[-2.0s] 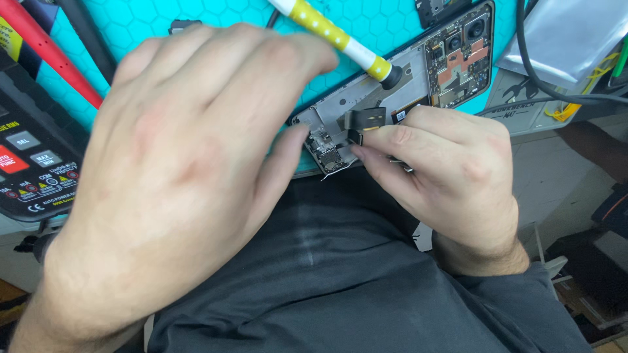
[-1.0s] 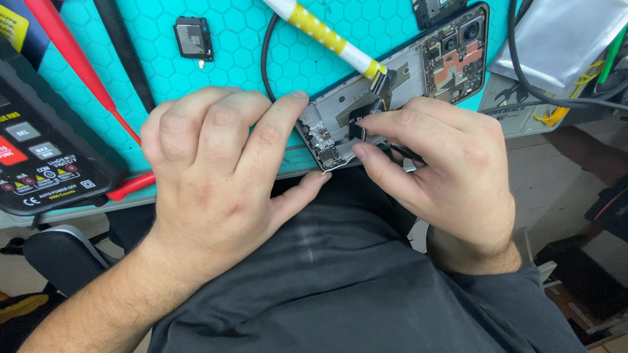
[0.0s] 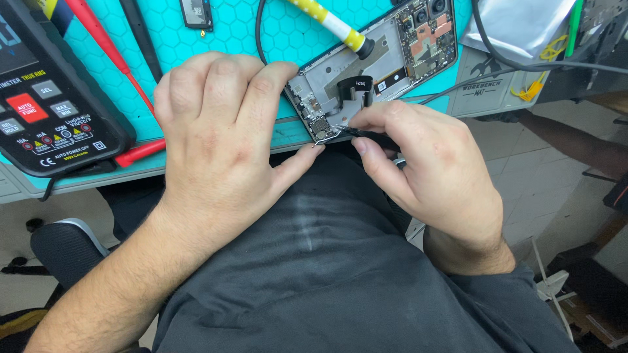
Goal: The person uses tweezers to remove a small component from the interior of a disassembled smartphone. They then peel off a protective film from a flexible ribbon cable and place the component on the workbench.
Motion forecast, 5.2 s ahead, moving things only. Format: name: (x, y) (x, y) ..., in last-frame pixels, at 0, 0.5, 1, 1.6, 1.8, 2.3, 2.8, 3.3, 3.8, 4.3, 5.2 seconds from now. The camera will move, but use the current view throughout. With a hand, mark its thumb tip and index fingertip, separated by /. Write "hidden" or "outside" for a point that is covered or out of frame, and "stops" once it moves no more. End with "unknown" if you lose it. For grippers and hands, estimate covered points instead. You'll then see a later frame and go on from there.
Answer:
black tweezers: (378, 139) (379, 151) (385, 149) (389, 153) (388, 152) (373, 161) (368, 163) (362, 161) stops
right hand: (362, 141)/(359, 125) (356, 142)/(354, 136) (363, 140)/(360, 135) (365, 149)/(361, 137) (363, 148)/(358, 135) (349, 158)/(352, 147) (349, 157)/(350, 147) (343, 156)/(344, 137) (344, 154)/(349, 124) (342, 153)/(357, 122) (341, 153)/(363, 133)

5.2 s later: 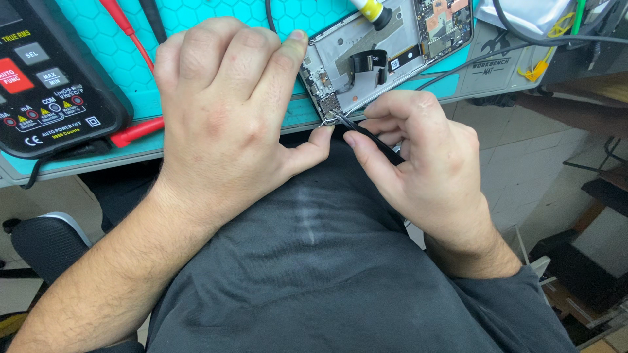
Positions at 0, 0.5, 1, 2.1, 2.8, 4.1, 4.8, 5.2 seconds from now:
black tweezers: (376, 141) (380, 134) (387, 111) (459, 97) (463, 78) (461, 187) (450, 173) (452, 158)
black ribbon cable with small connector board: (366, 64) (366, 65) (373, 64) (377, 52) (403, 48) (426, 135) (410, 119) (386, 130)
left hand: (327, 121)/(297, 39) (330, 120)/(297, 42) (335, 131)/(301, 41) (378, 33)/(365, 49) (389, 38)/(395, 19) (346, 171)/(365, 131) (344, 161)/(359, 130) (317, 147)/(332, 134)
right hand: (352, 135)/(377, 111) (359, 125)/(381, 106) (376, 109)/(401, 74) (407, 105)/(419, 71) (405, 68)/(407, 74) (383, 178)/(401, 161) (376, 155)/(395, 144) (375, 150)/(391, 90)

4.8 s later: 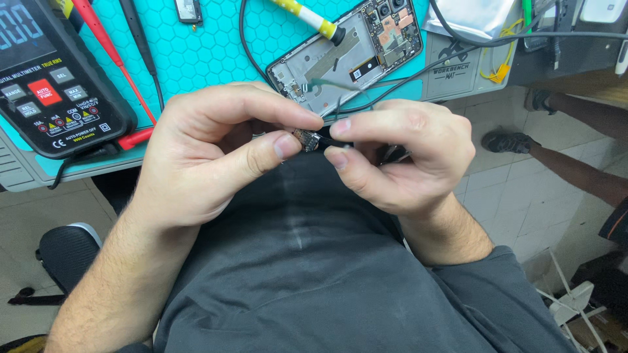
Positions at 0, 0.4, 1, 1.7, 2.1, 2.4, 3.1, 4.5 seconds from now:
black tweezers: (392, 154) (395, 141) (417, 123) (407, 116) (378, 142) (372, 145) (363, 157) (379, 117)
black ribbon cable with small connector board: (339, 103) (324, 115) (317, 98) (310, 71) (322, 98) (316, 104) (290, 141) outside
left hand: (296, 144)/(310, 121) (273, 134)/(286, 124) (274, 118)/(272, 98) (268, 107)/(260, 80) (309, 167)/(294, 135) (313, 178)/(296, 143) (314, 183)/(292, 170) (211, 75)/(207, 71)
right hand: (330, 143)/(343, 132) (329, 139)/(338, 89) (350, 103)/(363, 99) (358, 103)/(352, 90) (327, 153)/(321, 141) (324, 155)/(319, 146) (320, 163)/(311, 167) (336, 126)/(329, 115)

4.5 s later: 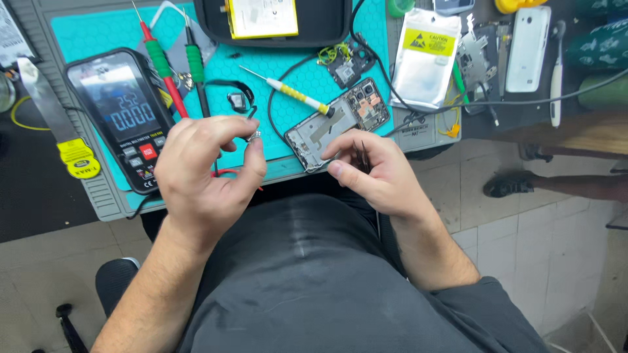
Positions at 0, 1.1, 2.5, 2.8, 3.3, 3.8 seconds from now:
black tweezers: (361, 159) (311, 102) (314, 88) (301, 78) stops
black ribbon cable with small connector board: (235, 90) (269, 76) stops
left hand: (252, 134)/(252, 131) (276, 192)/(285, 174) (278, 152)/(273, 121) (267, 97)/(261, 63) (266, 113)/(264, 90) (311, 178)/(296, 122)
right hand: (331, 165)/(326, 159) (310, 109)/(303, 89) (330, 118)/(329, 107) (313, 85)/(310, 72) (311, 75)/(302, 70) (346, 107)/(341, 100)

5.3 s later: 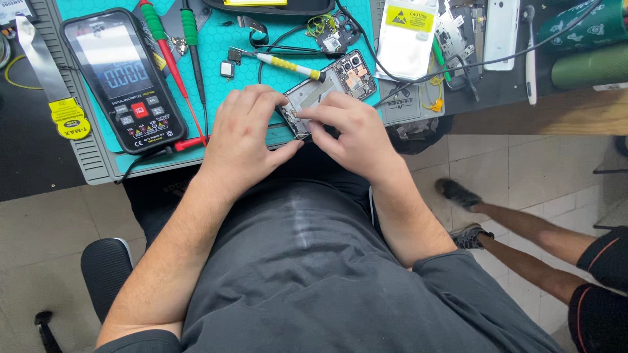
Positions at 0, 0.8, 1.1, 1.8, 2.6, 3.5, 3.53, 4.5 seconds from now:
black ribbon cable with small connector board: (256, 32) (256, 32) (256, 32) (256, 32) (255, 35) (282, 22) (284, 23) (284, 55)
left hand: (294, 143)/(284, 104) (298, 140)/(286, 101) (296, 141)/(286, 101) (298, 140)/(285, 99) (250, 63)/(231, 40) (274, 33)/(272, 14) (273, 32)/(272, 14) (239, 59)/(237, 64)
right hand: (310, 120)/(298, 114) (311, 126)/(301, 121) (313, 125)/(302, 120) (319, 126)/(298, 107) (293, 85)/(288, 71) (310, 23)/(309, 11) (312, 25)/(311, 13) (331, 54)/(335, 37)

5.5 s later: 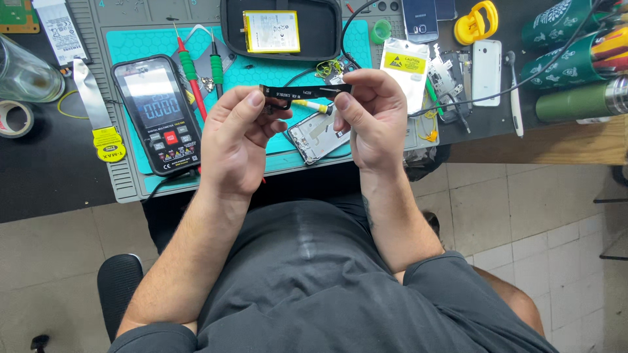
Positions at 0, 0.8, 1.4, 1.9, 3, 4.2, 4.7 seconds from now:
black ribbon cable with small connector board: (302, 92) (300, 96) (301, 95) (302, 96) (311, 105) (311, 96) (307, 96)
left hand: (255, 97)/(268, 94) (260, 102)/(262, 103) (261, 101)/(263, 100) (262, 100)/(263, 103) (273, 118)/(281, 99) (287, 111)/(285, 103) (289, 119)/(290, 102)
right hand: (338, 97)/(345, 78) (346, 98)/(345, 87) (347, 99)/(346, 88) (347, 100)/(346, 89) (341, 94)/(348, 96) (302, 116)/(325, 66) (311, 109)/(327, 67)

